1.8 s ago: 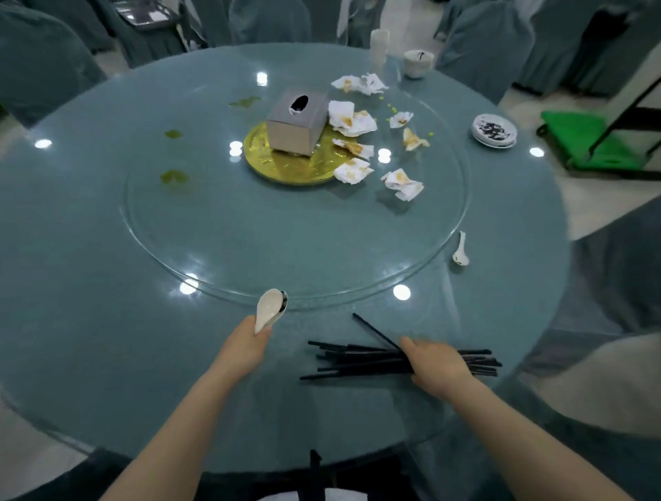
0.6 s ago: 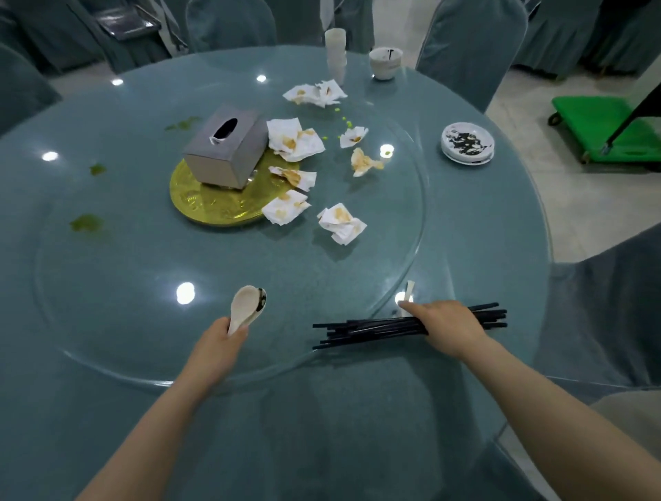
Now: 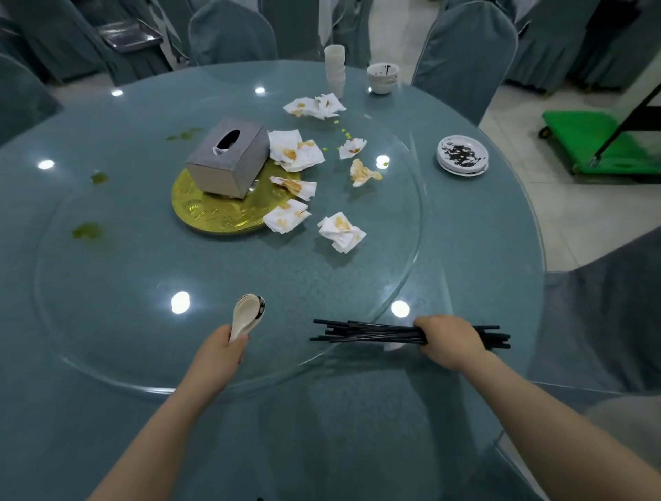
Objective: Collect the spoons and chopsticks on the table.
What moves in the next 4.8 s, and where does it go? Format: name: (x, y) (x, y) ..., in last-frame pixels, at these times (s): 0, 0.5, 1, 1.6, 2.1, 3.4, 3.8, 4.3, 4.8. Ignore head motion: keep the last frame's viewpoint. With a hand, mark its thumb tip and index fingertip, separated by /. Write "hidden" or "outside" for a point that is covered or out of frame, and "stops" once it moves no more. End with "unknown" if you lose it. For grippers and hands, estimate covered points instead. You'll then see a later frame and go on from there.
bundle of black chopsticks: (410, 334) (386, 376) outside hidden hidden hidden outside outside outside
bunch of white spoons: (245, 318) (214, 350) (324, 482) hidden hidden outside outside outside outside
white ceramic spoon: (397, 345) (351, 395) outside hidden hidden outside outside outside outside
left hand: (241, 334)/(243, 346) (217, 369)/(209, 380) (310, 493)/outside unknown
right hand: (421, 337)/(421, 337) (367, 397)/(382, 410) outside unknown

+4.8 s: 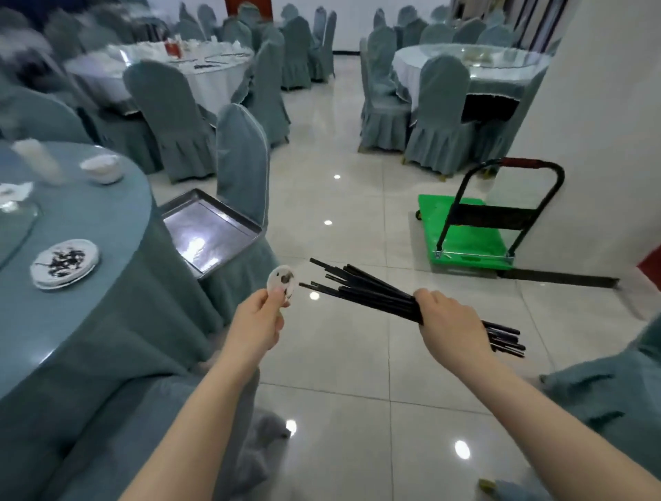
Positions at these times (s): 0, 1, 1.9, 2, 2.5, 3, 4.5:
bundle of black chopsticks: (411, 308) (240, 176) (128, 191) (119, 195) (115, 207) (112, 210) (84, 206)
bunch of white spoons: (279, 285) (140, 214) (27, 275) (27, 278) (46, 253) (56, 226) (89, 215)
white ceramic spoon: (282, 283) (139, 212) (26, 276) (26, 279) (45, 253) (55, 227) hidden
stack of small dirty white plates: (65, 263) (65, 263) (65, 263) (65, 263) (80, 240) (94, 219) (91, 214)
left hand: (277, 285)/(287, 306) (153, 215)/(155, 218) (40, 277)/(51, 275) (36, 276)/(51, 277) (57, 251)/(65, 251) (70, 227)/(72, 222) (88, 217)/(68, 225)
right hand: (429, 312)/(420, 302) (247, 176)/(247, 175) (129, 190)/(128, 189) (120, 194)/(120, 193) (115, 202)/(112, 205) (109, 204)/(109, 206) (86, 200)/(85, 199)

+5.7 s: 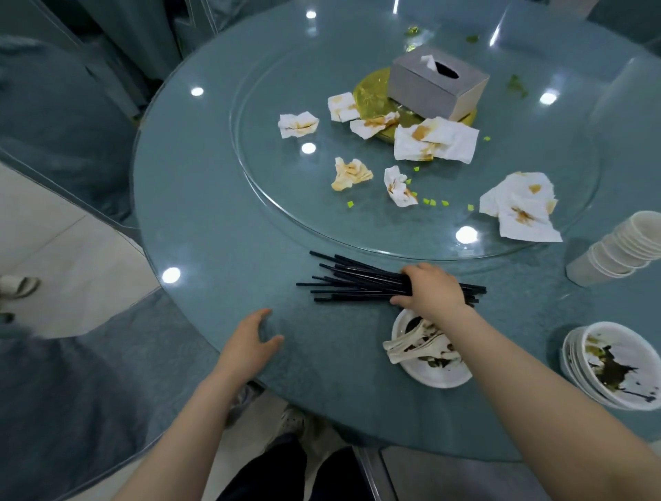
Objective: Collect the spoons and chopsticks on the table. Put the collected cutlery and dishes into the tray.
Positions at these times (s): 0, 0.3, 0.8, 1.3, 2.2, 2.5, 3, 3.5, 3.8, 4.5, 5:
bundle of black chopsticks: (393, 285) (389, 284) (380, 280) stops
rectangular steel tray: (465, 477) (465, 477) (465, 477) (465, 477) (465, 477) (488, 489) outside outside outside outside (227, 164)
left hand: (282, 333)/(267, 307) (280, 313)/(272, 292) (342, 319)/(353, 313) (400, 466)/(408, 484) outside outside outside outside outside (153, 440)/(164, 435) outside
right hand: (389, 297)/(402, 273) (396, 288)/(407, 266) (476, 416)/(485, 405) outside outside outside outside outside unknown

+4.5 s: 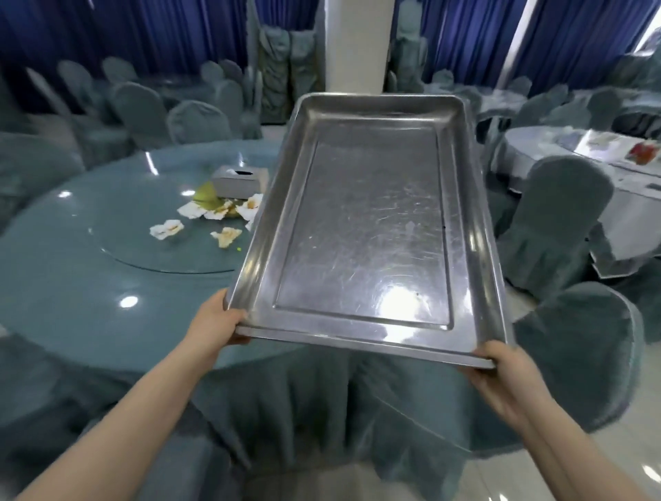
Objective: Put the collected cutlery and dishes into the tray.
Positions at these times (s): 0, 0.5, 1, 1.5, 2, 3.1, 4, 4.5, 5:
rectangular steel tray: (367, 222) (185, 211) (25, 266) (33, 328) (64, 328) (87, 323) stops
left hand: (242, 316)/(249, 298) (93, 365)/(96, 336) outside outside (50, 450)/(37, 438) (26, 412)/(11, 407) (176, 298)/(176, 288) (195, 294)/(195, 284) (255, 281)/(249, 271)
right hand: (470, 354)/(469, 348) (317, 267)/(309, 258) (186, 274)/(180, 269) (178, 296)/(169, 297) (198, 297)/(186, 294) (233, 289)/(231, 287) (294, 275)/(289, 255) (288, 278)/(276, 271) (287, 280)/(277, 273)

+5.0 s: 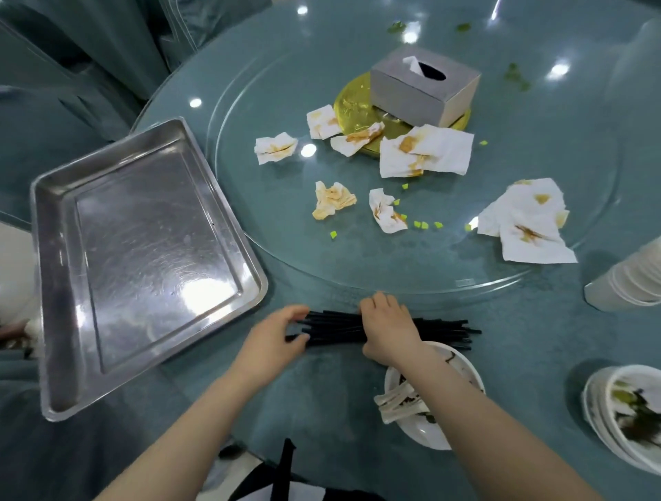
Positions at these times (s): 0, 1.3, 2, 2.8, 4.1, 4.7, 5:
bundle of black chopsticks: (382, 329) (365, 343) (306, 295) (178, 319) (169, 330) stops
left hand: (304, 335)/(310, 309) (315, 351)/(321, 340) (255, 314)/(251, 301) (143, 348)/(150, 332) (225, 315)/(234, 294) (358, 349)/(370, 335) (374, 364)/(380, 351)
right hand: (371, 339)/(367, 312) (365, 353)/(360, 328) (347, 289)/(347, 279) (222, 298)/(213, 294) (310, 293)/(308, 280) (487, 388)/(500, 365) (470, 406)/(473, 390)

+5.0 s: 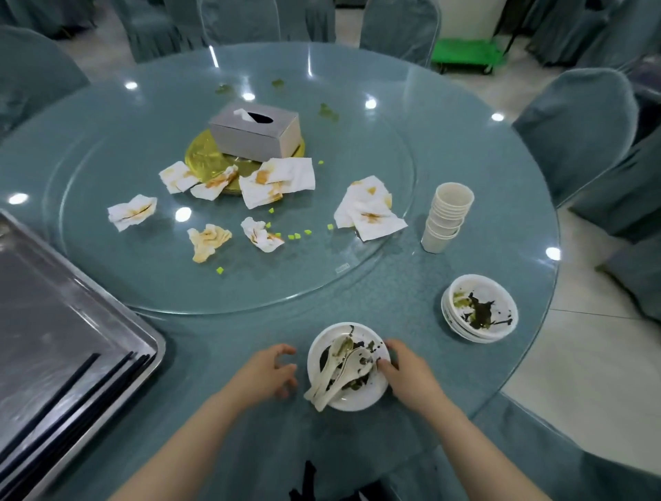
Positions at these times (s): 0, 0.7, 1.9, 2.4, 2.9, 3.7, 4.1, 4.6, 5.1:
bunch of white spoons: (336, 372) (262, 350) (30, 363) (32, 360) hidden hidden hidden hidden hidden
stack of small dirty white plates: (349, 367) (276, 339) (62, 352) (68, 337) (68, 337) (68, 337) hidden hidden hidden
stack of dirty white bowls: (479, 308) (479, 308) (479, 308) (479, 308) (479, 308) (479, 308) (469, 310) (433, 287) (403, 267)
left hand: (292, 365)/(296, 353) (221, 355)/(234, 344) outside outside (9, 320)/(22, 303) (318, 273)/(336, 270) (353, 272)/(370, 270) (382, 257)/(386, 256) (391, 259)/(389, 248)
right hand: (378, 359)/(377, 347) (311, 331)/(301, 317) (76, 340)/(64, 334) (95, 320)/(84, 313) (162, 293)/(153, 284) (479, 342)/(467, 352) (478, 325)/(471, 328) (453, 299)/(449, 295) (428, 264)/(424, 271)

